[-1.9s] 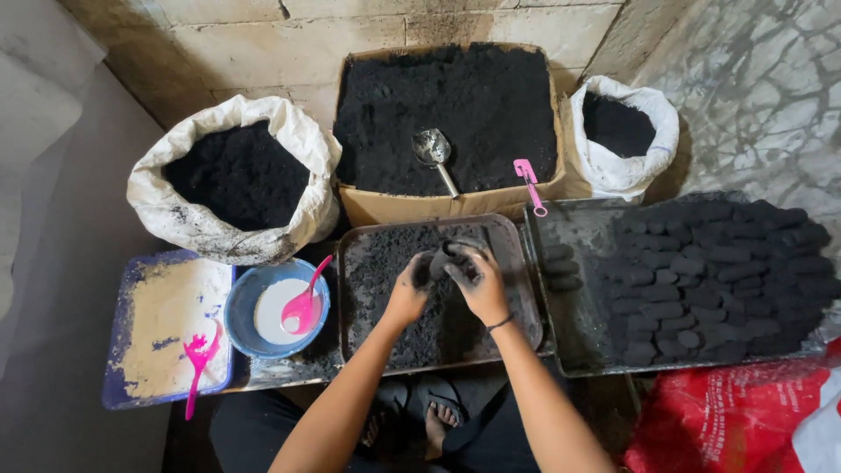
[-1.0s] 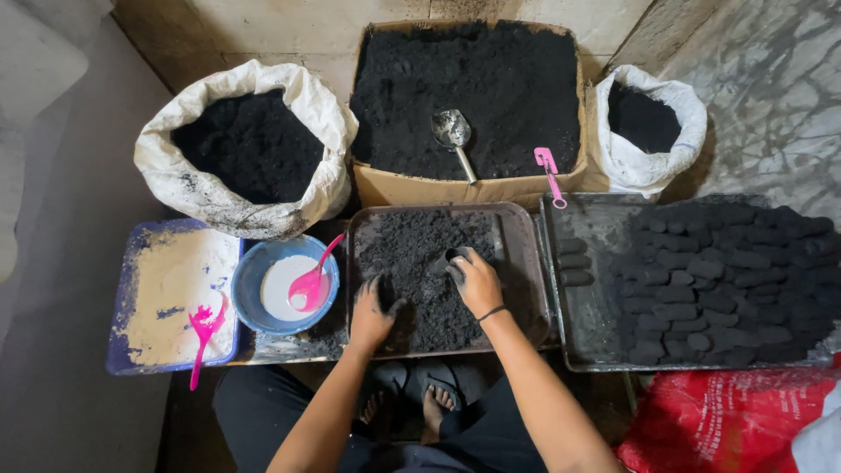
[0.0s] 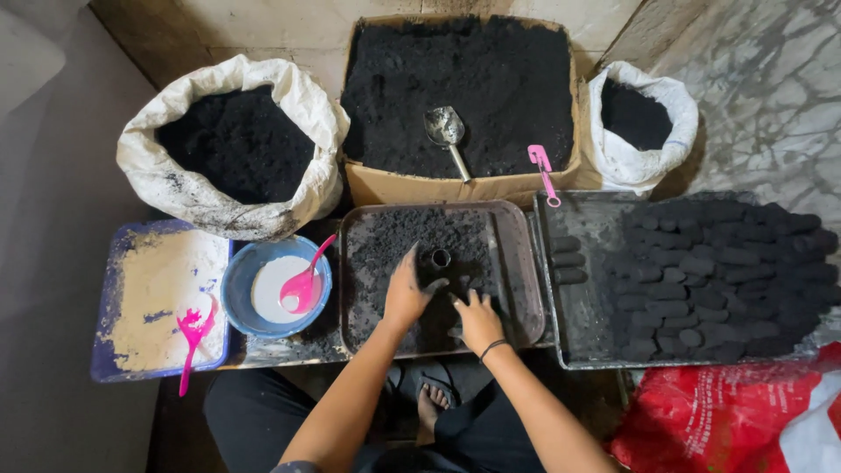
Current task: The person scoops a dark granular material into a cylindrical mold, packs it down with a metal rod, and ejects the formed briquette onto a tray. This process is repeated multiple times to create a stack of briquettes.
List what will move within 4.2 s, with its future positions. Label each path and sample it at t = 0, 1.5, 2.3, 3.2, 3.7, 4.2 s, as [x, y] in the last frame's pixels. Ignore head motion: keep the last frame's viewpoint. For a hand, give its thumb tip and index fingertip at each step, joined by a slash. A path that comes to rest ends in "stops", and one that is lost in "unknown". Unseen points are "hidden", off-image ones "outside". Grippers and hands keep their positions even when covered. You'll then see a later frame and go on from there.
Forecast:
left hand: [446, 285]/[416, 244] [440, 270]/[434, 250] stops
right hand: [462, 330]/[456, 302] [449, 251]/[448, 233] [451, 309]/[456, 269] [457, 272]/[455, 259] [451, 255]/[450, 236] [443, 319]/[464, 275]

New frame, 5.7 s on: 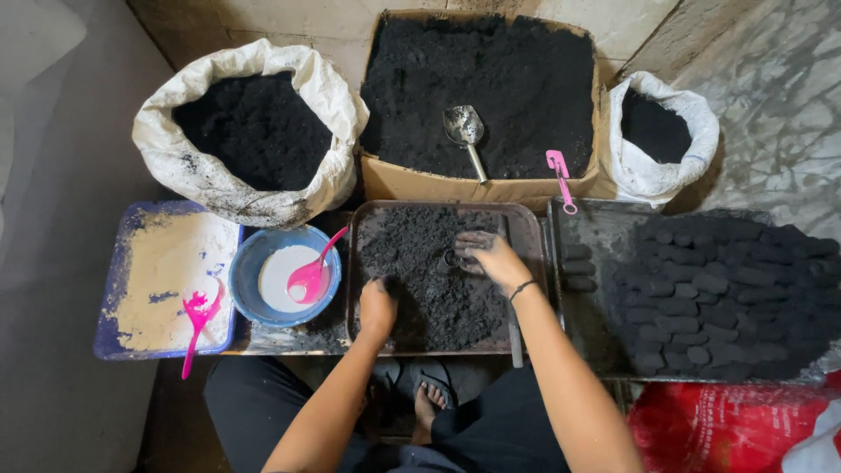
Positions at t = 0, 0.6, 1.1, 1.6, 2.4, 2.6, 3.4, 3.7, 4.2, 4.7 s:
long gray metal rod: [510, 289] [510, 289] [515, 288] [507, 281] [513, 223] [496, 229] [475, 213] [465, 210] [471, 218] [488, 237]
left hand: [390, 288]/[388, 287] [448, 246]/[448, 244] [436, 269]/[419, 244] [461, 271]/[449, 244] [455, 268]/[450, 250] stops
right hand: [462, 253]/[459, 236] [477, 267]/[477, 252] [505, 299]/[513, 272] [518, 286]/[504, 272] [489, 231]/[501, 236] [475, 236]/[483, 233] [454, 218]/[455, 245] [449, 222]/[451, 248] [460, 218]/[460, 242] [484, 224]/[485, 249]

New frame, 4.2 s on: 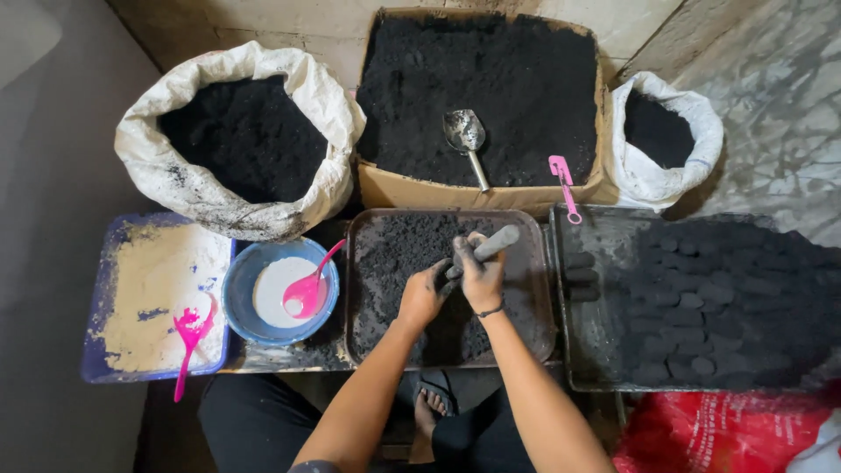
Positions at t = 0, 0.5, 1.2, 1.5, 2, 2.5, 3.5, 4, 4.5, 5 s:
long gray metal rod: [481, 252] [501, 270] [473, 259] [478, 241] [484, 242] [476, 266] [461, 252] [465, 252] [481, 241] [476, 251]
left hand: [455, 284]/[452, 264] [454, 283]/[451, 263] [456, 286]/[451, 263] [456, 283]/[451, 260] [453, 284]/[448, 261] [450, 287]/[446, 263] [445, 292]/[440, 285] [454, 286]/[450, 273] [452, 286]/[446, 267] [454, 287]/[449, 265]
right hand: [463, 236]/[463, 260] [489, 244]/[490, 269] [452, 243]/[455, 270] [456, 231]/[462, 255] [467, 228]/[473, 251] [452, 251]/[459, 273] [435, 248]/[444, 263] [443, 244]/[457, 264] [459, 230]/[465, 242] [455, 239]/[458, 265]

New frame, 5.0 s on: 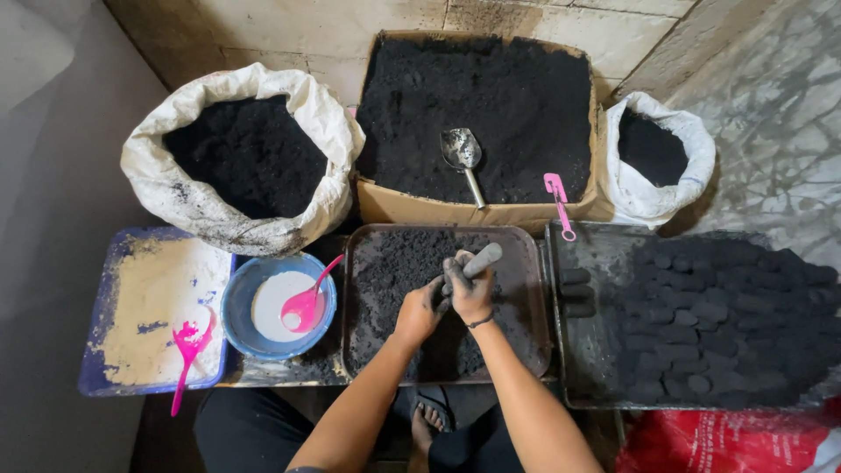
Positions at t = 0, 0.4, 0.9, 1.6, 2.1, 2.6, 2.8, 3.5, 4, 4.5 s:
long gray metal rod: [470, 269] [465, 269] [476, 267] [480, 284] [476, 273] [473, 276] [484, 280] [474, 291] [472, 284] [476, 285]
right hand: [450, 256]/[453, 282] [445, 256]/[450, 280] [463, 251]/[465, 272] [456, 265]/[461, 288] [454, 256]/[457, 282] [450, 258]/[453, 281] [468, 258]/[466, 274] [452, 270]/[457, 290] stops

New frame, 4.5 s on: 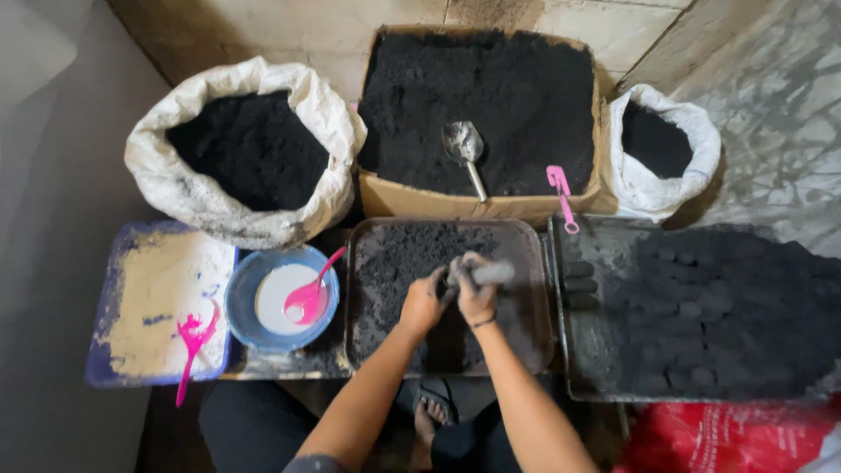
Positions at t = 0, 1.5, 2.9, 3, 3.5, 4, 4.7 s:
long gray metal rod: [480, 275] [456, 269] [463, 257] [468, 255] [480, 253] [472, 243] [470, 250]
left hand: [450, 290]/[445, 270] [457, 286]/[452, 281] [457, 278]/[456, 282] [459, 275]/[458, 280] stops
right hand: [457, 258]/[464, 276] [426, 256]/[436, 274] [436, 247]/[443, 271] [437, 247]/[446, 270] [453, 246]/[463, 264] [444, 243]/[453, 261] [441, 247]/[448, 267]

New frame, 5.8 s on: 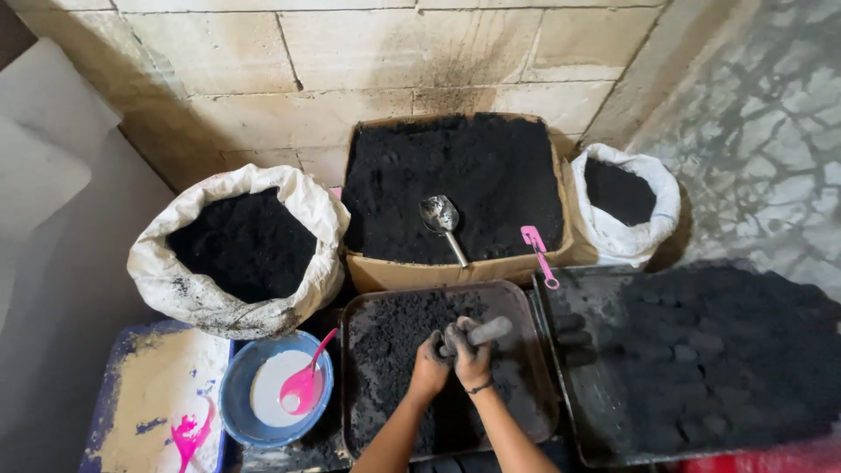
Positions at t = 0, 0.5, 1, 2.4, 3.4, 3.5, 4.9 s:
long gray metal rod: [474, 338] [472, 335] [488, 343] [463, 345] [449, 355] [449, 354] [454, 332]
right hand: [453, 325]/[464, 345] [448, 326]/[455, 344] [454, 324]/[462, 338] [434, 336]/[444, 342] [421, 337]/[434, 353] [421, 338]/[434, 353] [427, 327]/[437, 346]

